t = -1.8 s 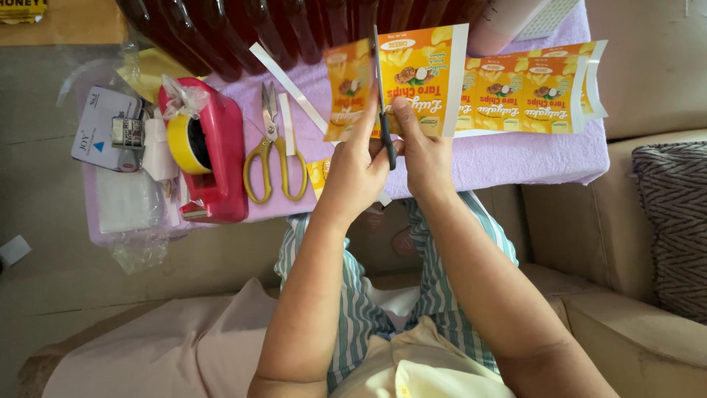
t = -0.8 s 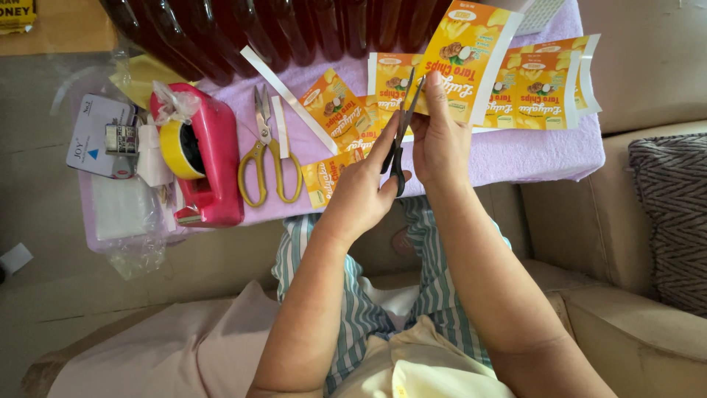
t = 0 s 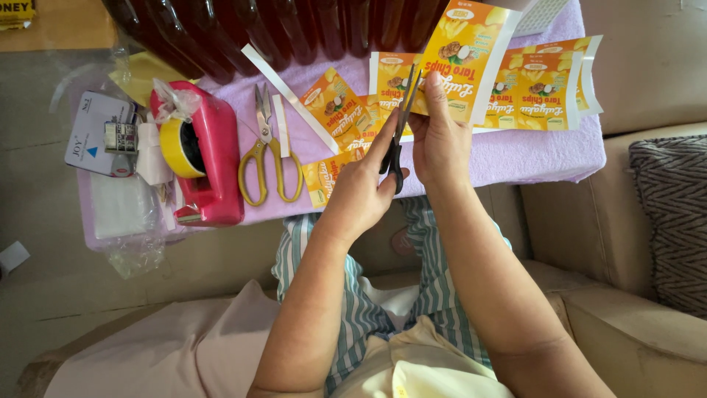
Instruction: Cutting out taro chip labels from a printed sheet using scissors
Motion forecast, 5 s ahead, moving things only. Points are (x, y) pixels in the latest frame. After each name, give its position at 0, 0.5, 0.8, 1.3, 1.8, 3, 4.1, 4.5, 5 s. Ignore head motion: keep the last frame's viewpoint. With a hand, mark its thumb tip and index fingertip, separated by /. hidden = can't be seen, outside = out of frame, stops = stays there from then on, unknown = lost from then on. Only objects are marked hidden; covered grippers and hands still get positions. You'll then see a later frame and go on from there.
black-handled scissors: (399, 130) (398, 131) (398, 131) (397, 129) (395, 125) (385, 120) (375, 115) (368, 109) (353, 109)
yellow taro chips label: (464, 63) (464, 64) (464, 64) (457, 65) (448, 68) (430, 77) (413, 82) (402, 85) (404, 82)
left hand: (394, 178)/(395, 111) (391, 180)/(394, 111) (388, 179)/(393, 111) (391, 175)/(393, 108) (404, 166)/(391, 105) (396, 161)/(378, 99) (391, 155)/(368, 92) (385, 150)/(358, 89) (377, 133)/(340, 80)
right hand: (433, 77)/(446, 62) (433, 77)/(445, 64) (433, 77)/(446, 64) (424, 82)/(436, 69) (416, 81)/(429, 72) (400, 91)/(414, 80) (385, 97)/(398, 84) (376, 103)/(388, 90) (378, 103)/(385, 97)

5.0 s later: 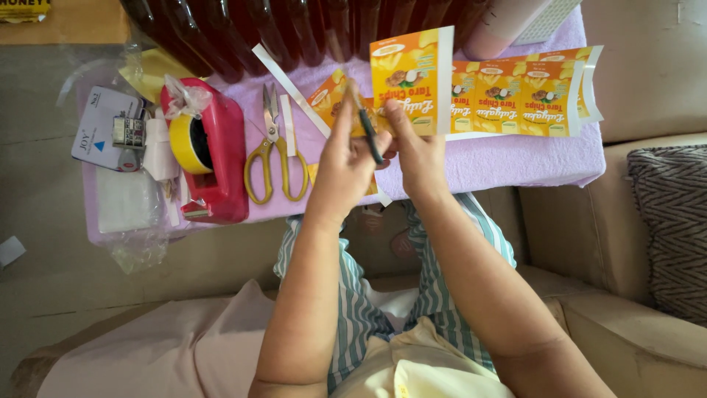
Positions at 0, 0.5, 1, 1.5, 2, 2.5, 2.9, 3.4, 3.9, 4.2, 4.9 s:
black-handled scissors: (361, 108) (284, 101) (317, 83) (367, 108) (397, 134) (395, 132) (395, 131) (393, 129) (393, 128) (393, 127) (387, 127)
yellow taro chips label: (411, 83) (381, 97) (394, 90) (421, 71) (449, 56) (445, 57) (444, 58) (446, 57) (447, 57) (446, 60) (428, 70)
left hand: (385, 132)/(350, 80) (332, 111)/(279, 86) (351, 122)/(327, 96) (394, 142)/(376, 109) (407, 171)/(387, 125) (404, 170)/(386, 120) (404, 170)/(387, 122) (401, 168)/(388, 122) (401, 167)/(390, 124) (392, 170)/(393, 130) (398, 161)/(392, 144)
right hand: (386, 103)/(392, 97) (383, 113)/(389, 103) (404, 98)/(439, 61) (398, 108)/(436, 49) (410, 96)/(475, 29) (404, 102)/(470, 31) (405, 101)/(469, 32) (405, 99)/(471, 33) (406, 98)/(473, 33) (407, 98)/(474, 34) (395, 108)/(448, 42)

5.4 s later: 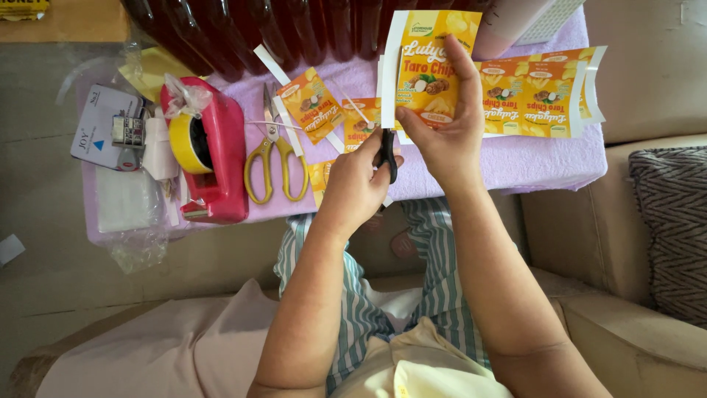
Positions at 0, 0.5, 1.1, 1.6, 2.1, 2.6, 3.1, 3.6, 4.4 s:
black-handled scissors: (389, 127) (386, 121) (380, 111) (371, 111) (357, 112) (288, 114) (358, 154) (352, 149) (350, 160)
yellow taro chips label: (434, 70) (423, 76) (409, 81) (398, 83) (379, 87) (390, 92) (423, 95) stops
yellow taro chips label: (319, 179) (319, 179) (319, 179) (319, 179) (319, 179) (319, 179) (319, 179) (319, 179) (350, 216)
short white paper strip: (390, 70) (376, 80) (363, 90) (349, 99) (328, 111) (231, 137) (222, 169) stops
left hand: (395, 162)/(393, 134) (396, 155)/(393, 137) (388, 151)/(387, 136) (385, 150)/(382, 140) (375, 144)/(374, 132) (315, 121)/(322, 118) (331, 185)/(335, 144) (324, 166)/(340, 129) (331, 186)/(335, 165)
right hand: (397, 107)/(452, 42) (391, 116)/(435, 50) (387, 122)/(421, 58) (379, 127)/(407, 61) (369, 130)/(385, 68) (389, 108)/(394, 75) (424, 117)/(468, 80) (424, 119)/(454, 91) (426, 113)/(442, 89)

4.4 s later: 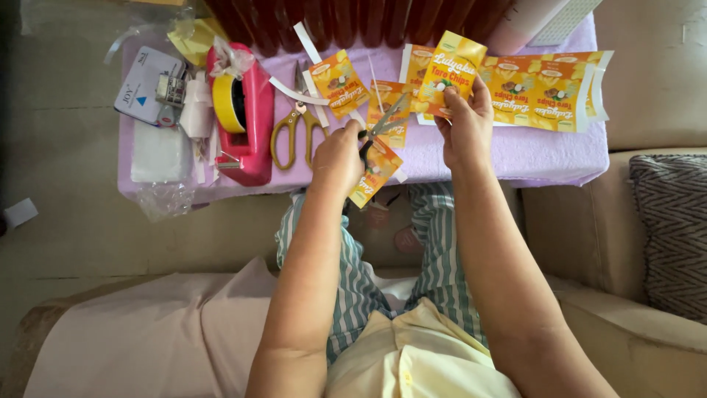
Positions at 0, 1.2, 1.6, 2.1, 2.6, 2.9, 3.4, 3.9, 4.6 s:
black-handled scissors: (373, 132) (346, 76) (302, 71) (322, 68) (312, 69) (307, 76) (299, 57) (309, 62) (368, 59)
yellow taro chips label: (450, 75) (392, 86) (337, 72) (346, 72) hidden hidden hidden hidden hidden
yellow taro chips label: (389, 111) (389, 111) (389, 111) (410, 109) (351, 59) (339, 63) (345, 76) (347, 72) (341, 72)
yellow taro chips label: (373, 172) (385, 135) hidden hidden hidden hidden hidden hidden hidden
left hand: (353, 155)/(359, 136) (376, 103)/(358, 87) (322, 98)/(311, 77) (336, 101)/(326, 74) (343, 92)/(334, 84) (339, 94)/(321, 82) (322, 89)/(300, 68) (333, 79)/(309, 53) (389, 87)/(370, 67)
right hand: (448, 89)/(464, 71) (402, 93)/(405, 73) (410, 99)/(423, 66) (427, 91)/(429, 58) (413, 74)/(428, 49) (378, 116)/(372, 103) (381, 108)/(377, 88) (381, 105)/(372, 85) (429, 101)/(433, 94)

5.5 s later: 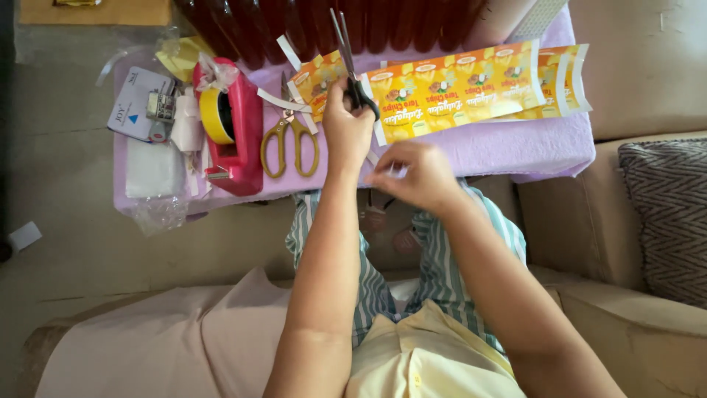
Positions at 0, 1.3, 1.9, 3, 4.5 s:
black-handled scissors: (351, 75) (383, 135) (379, 134) stops
long printed sheet of taro chips labels: (453, 91) (471, 63) (458, 65) (455, 64) (447, 63)
left hand: (375, 103)/(356, 80) (405, 166)/(379, 116) (399, 164)/(376, 116) (393, 165)/(375, 122) (386, 162)/(373, 125)
right hand: (368, 175)/(380, 169) (421, 83)/(434, 67) (417, 84)/(428, 69) (413, 83)/(423, 70) (402, 83)/(412, 72)

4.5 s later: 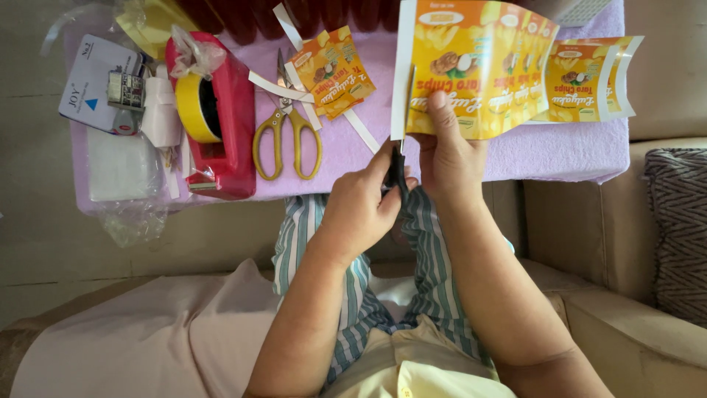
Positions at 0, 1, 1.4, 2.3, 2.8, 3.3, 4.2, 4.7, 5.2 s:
black-handled scissors: (400, 146) (398, 142) (394, 135) (390, 131) (384, 126) (378, 124) (363, 114) (304, 100) (276, 94)
long printed sheet of taro chips labels: (499, 70) (492, 72) (485, 79) (478, 81) (472, 83) (467, 82) (462, 84) (452, 89) (563, 62)
white paper strip: (402, 70) (396, 75) (384, 88) (377, 95) (371, 100) (364, 106) (354, 109) (291, 91) hidden
left hand: (411, 185)/(397, 138) (409, 182)/(394, 143) (414, 173)/(395, 136) (413, 169)/(394, 137) (409, 164)/(391, 137) (401, 162)/(385, 138) (390, 153)/(374, 144) (336, 105)/(334, 99) (333, 106)/(309, 75)
right hand: (440, 92)/(450, 75) (430, 91)/(443, 73) (419, 100)/(436, 80) (410, 104)/(429, 82) (403, 107)/(420, 85) (397, 113)/(412, 92) (381, 115)/(396, 95) (385, 109)/(404, 90) (401, 157)/(397, 152)

